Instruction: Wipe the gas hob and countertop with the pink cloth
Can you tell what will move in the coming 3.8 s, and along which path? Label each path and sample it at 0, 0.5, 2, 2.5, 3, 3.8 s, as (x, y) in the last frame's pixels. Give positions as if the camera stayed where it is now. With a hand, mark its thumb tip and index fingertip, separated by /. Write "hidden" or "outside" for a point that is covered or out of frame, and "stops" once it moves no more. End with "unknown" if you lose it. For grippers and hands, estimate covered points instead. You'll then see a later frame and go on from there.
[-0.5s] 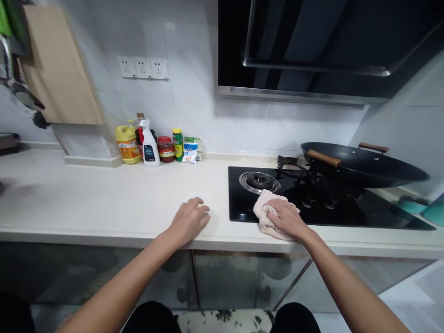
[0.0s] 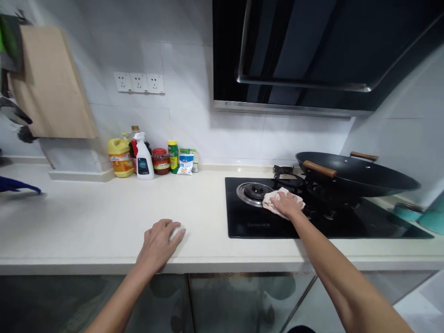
pink cloth: (282, 203) (233, 223) (284, 208) hidden hidden (232, 220)
right hand: (272, 198)/(278, 194) (222, 235)/(226, 222) (281, 209)/(280, 205) unknown

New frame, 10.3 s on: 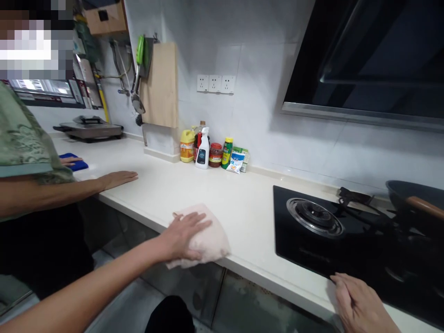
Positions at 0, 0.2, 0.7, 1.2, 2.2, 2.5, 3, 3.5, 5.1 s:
pink cloth: (201, 238) (184, 224) (229, 224) (195, 240) (277, 283) (309, 291) (259, 266) (256, 263) (311, 251)
left hand: (200, 259)/(210, 224) (192, 228)/(195, 208) (240, 231)/(238, 214) (182, 252)/(200, 224) (272, 287)/(276, 268) (335, 305)/(328, 298) (263, 277)/(266, 261) (244, 278)/(255, 258) (250, 243)/(250, 237)

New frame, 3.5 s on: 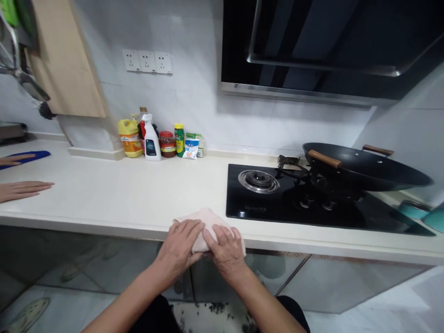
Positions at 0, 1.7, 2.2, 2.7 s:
pink cloth: (207, 231) (252, 209) (281, 189) (278, 191)
left hand: (198, 246)/(205, 227) (201, 217)/(203, 213) (202, 217)/(203, 212) (201, 213)/(200, 208)
right hand: (209, 244)/(204, 232) (251, 204)/(248, 201) (278, 182)/(282, 181) (273, 186)/(277, 185)

